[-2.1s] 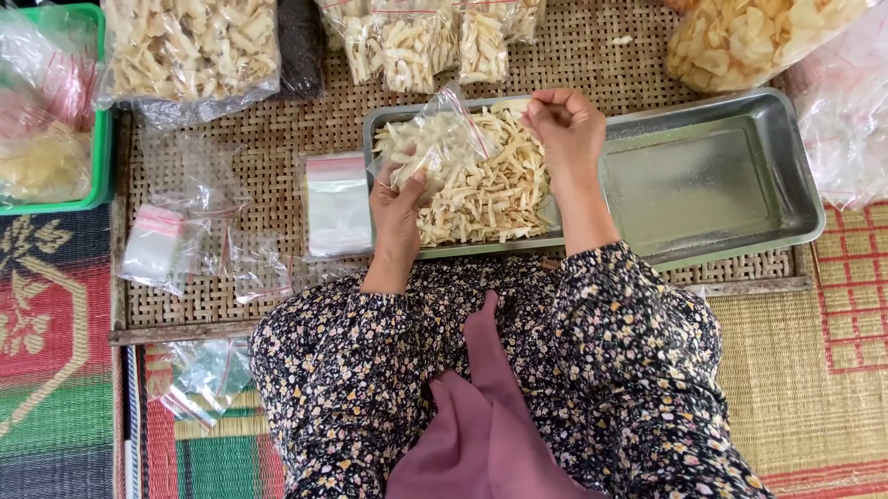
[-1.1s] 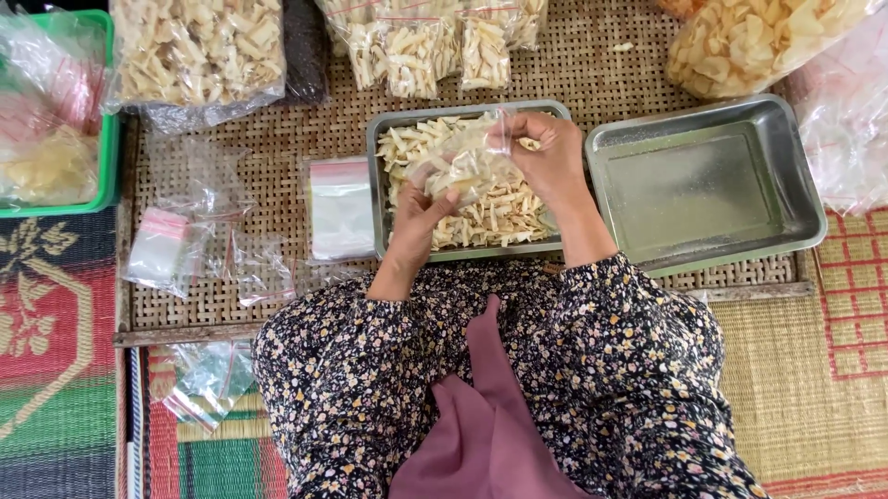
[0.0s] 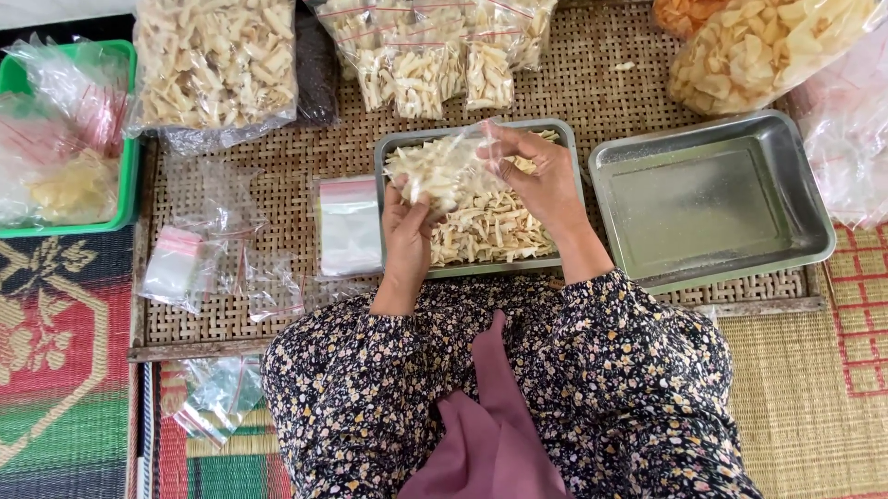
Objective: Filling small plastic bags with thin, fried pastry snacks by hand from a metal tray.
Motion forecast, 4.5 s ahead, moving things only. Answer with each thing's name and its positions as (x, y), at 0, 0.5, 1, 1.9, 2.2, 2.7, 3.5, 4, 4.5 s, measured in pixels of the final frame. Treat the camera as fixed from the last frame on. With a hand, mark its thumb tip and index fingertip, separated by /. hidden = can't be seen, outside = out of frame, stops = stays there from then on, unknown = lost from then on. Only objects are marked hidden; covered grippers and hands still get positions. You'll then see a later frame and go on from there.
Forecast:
small clear zip bag of snacks: (444, 166) (415, 163) (407, 159) (418, 160) (419, 160) (423, 158) (449, 170) (456, 172) (426, 164)
thin fried pastry strip: hidden hidden hidden hidden hidden (517, 197) (494, 144) (477, 170) hidden
left hand: (422, 195)/(408, 178) (390, 196)/(378, 186) (383, 194)/(375, 183) (397, 193)/(387, 185) (397, 194)/(389, 185) (400, 194)/(390, 187) (426, 194)/(415, 175) (443, 200)/(433, 173) (410, 192)/(398, 180)
right hand: (481, 164)/(479, 139) (446, 259)/(420, 233) (467, 222)/(456, 220) (524, 180)/(529, 170) (520, 179)/(519, 171) (527, 201)/(521, 199) (503, 152)/(506, 147) (484, 177)/(485, 171) (489, 159)/(495, 157)

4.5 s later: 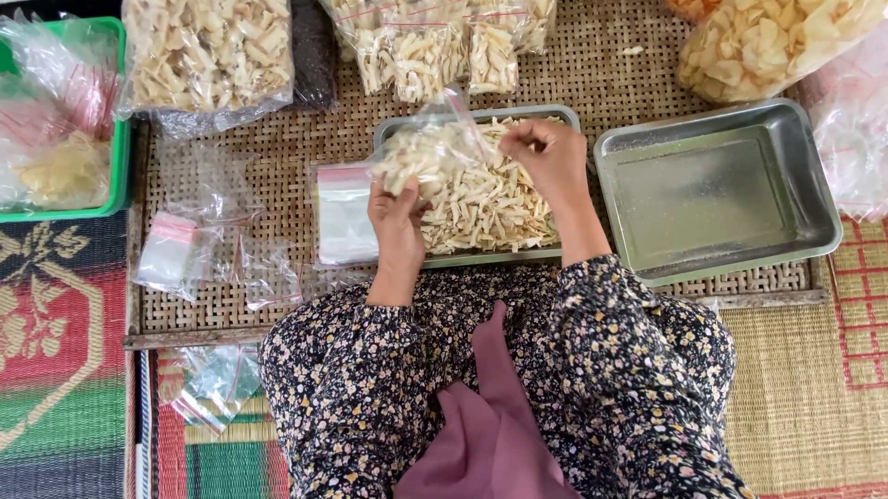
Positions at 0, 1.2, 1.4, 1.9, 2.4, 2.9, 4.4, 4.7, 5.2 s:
small clear zip bag of snacks: (429, 150) (422, 148) (423, 148) (422, 146) (422, 147) (423, 146) (430, 149) (441, 153) (448, 157)
thin fried pastry strip: hidden hidden hidden hidden hidden hidden (499, 124) (479, 137) hidden
left hand: (412, 179)/(399, 166) (408, 180)/(395, 179) (411, 182)/(397, 180) (409, 180)/(395, 178) (408, 180)/(396, 175) (408, 179)/(394, 177) (421, 173)/(403, 165) (428, 172)/(398, 157) (439, 178)/(423, 154)
right hand: (494, 146)/(500, 144) (503, 196)/(489, 164) (501, 202)/(496, 176) (480, 189)/(485, 174) (483, 202)/(482, 195) (524, 177)/(524, 173) (514, 127)/(514, 118) (489, 146)/(494, 134) (492, 153)/(489, 144)

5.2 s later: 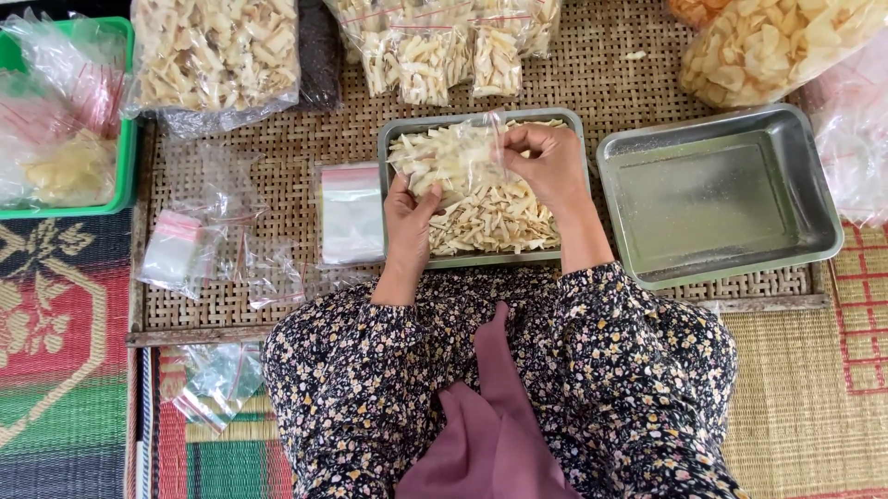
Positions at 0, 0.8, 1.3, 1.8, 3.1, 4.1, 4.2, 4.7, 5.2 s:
small clear zip bag of snacks: (452, 159) (456, 175) (430, 150) (428, 151) (464, 177) (424, 151) (424, 153) (431, 155) (434, 154)
left hand: (443, 180)/(427, 156) (464, 190)/(453, 166) (414, 181)/(400, 172) (412, 181)/(400, 170) (471, 201)/(464, 176) (407, 176)/(394, 176) (409, 176)/(396, 172) (411, 177)/(398, 176) (417, 179)/(404, 176)
right hand: (497, 156)/(494, 147) (463, 185)/(466, 172) (525, 168)/(528, 168) (527, 195)/(520, 191) (475, 183)/(479, 168) (456, 210)/(470, 199) (470, 199)/(484, 179) (499, 177)/(494, 165) (531, 195)/(513, 178)

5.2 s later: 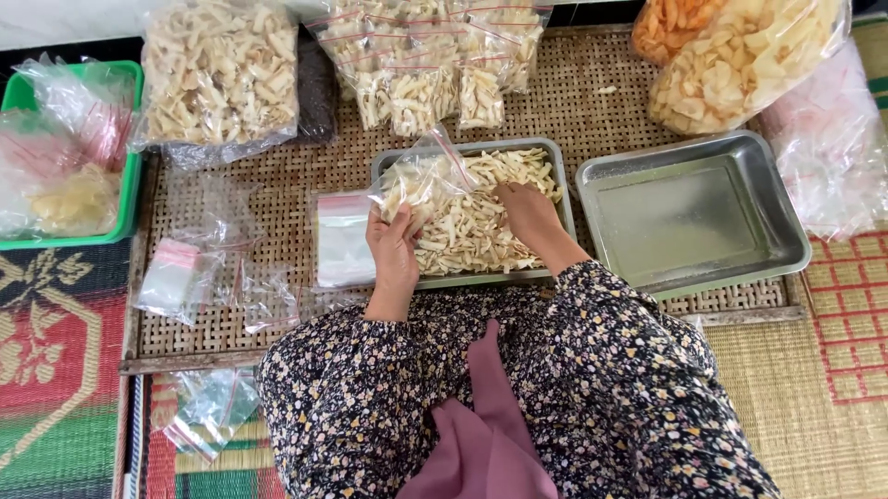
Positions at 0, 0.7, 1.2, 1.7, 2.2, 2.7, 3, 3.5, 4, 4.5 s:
small clear zip bag of snacks: (423, 179) (435, 181) (459, 196) (454, 201) (461, 206) (461, 206) (459, 209) (433, 184) stops
thin fried pastry strip: hidden (504, 216) (502, 184) hidden hidden hidden hidden hidden hidden hidden
left hand: (408, 202)/(396, 200) (419, 204)/(406, 197) (442, 210)/(434, 203) (449, 212)/(437, 192) (459, 226)/(448, 202) (471, 227)/(458, 197) (475, 231)/(461, 201) (415, 194)/(405, 193) stops
right hand: (516, 216)/(499, 201) (514, 217)/(503, 214) (519, 190)/(512, 182) (502, 208)/(495, 203) (485, 213)/(486, 204) (477, 215)/(483, 206) (477, 213)/(475, 208) (526, 203)/(530, 189) (502, 218)/(509, 202) (514, 198)/(508, 188)

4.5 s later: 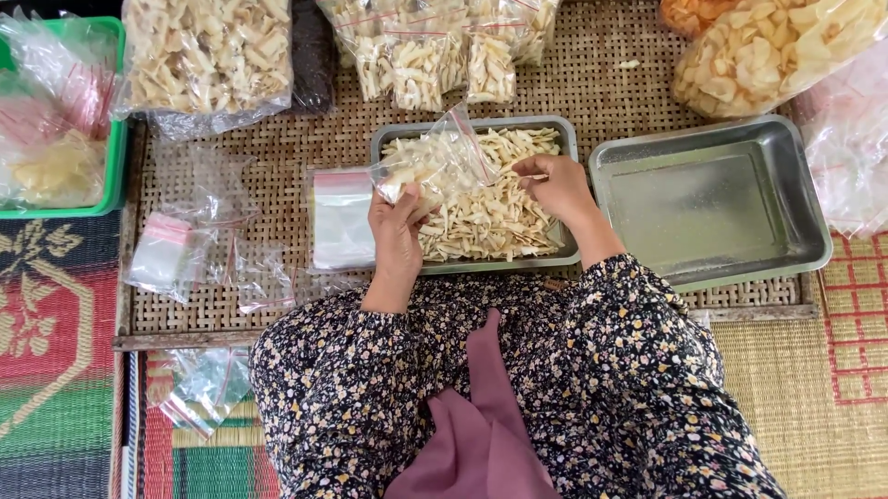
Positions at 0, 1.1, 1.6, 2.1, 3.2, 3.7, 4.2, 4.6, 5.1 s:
small clear zip bag of snacks: (433, 162) (436, 165) (438, 166) (440, 167) (469, 186) (436, 159) stops
left hand: (415, 182)/(404, 180) (420, 185)/(410, 179) (421, 184)/(412, 180) (422, 186)/(416, 184) (470, 211)/(463, 176) (419, 182)/(407, 178) (418, 186)/(401, 182) stops
right hand: (524, 183)/(518, 172) (509, 196)/(505, 187) (521, 212)/(525, 195) (523, 180)/(518, 170) (484, 193)/(488, 179) (515, 169)/(510, 160) (495, 233)/(483, 199) (511, 189)/(509, 175) (531, 172)/(529, 155)

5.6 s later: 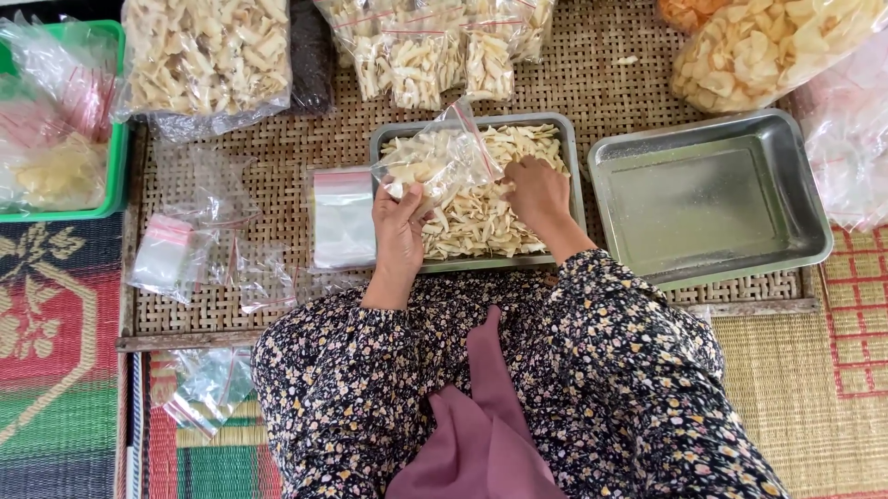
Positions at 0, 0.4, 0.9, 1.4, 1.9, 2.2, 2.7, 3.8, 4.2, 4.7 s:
small clear zip bag of snacks: (436, 161) (440, 160) (462, 166) stops
thin fried pastry strip: (502, 187) (529, 134) (507, 154) hidden hidden hidden hidden hidden hidden hidden
left hand: (418, 182)/(399, 178) (424, 182)/(403, 175) (451, 187)/(432, 173) (456, 203)/(443, 183) (442, 193)/(432, 181) (438, 192)/(426, 176) (443, 191)/(431, 178) (444, 189)/(443, 182) (447, 190)/(442, 185) (453, 189)/(448, 191)
right hand: (510, 199)/(510, 183) (537, 134)/(546, 132) (510, 161)/(518, 151) (482, 178)/(491, 165) (522, 138)/(509, 147) (532, 128)/(522, 149) (497, 168)/(505, 164) (509, 162)/(517, 158) stops

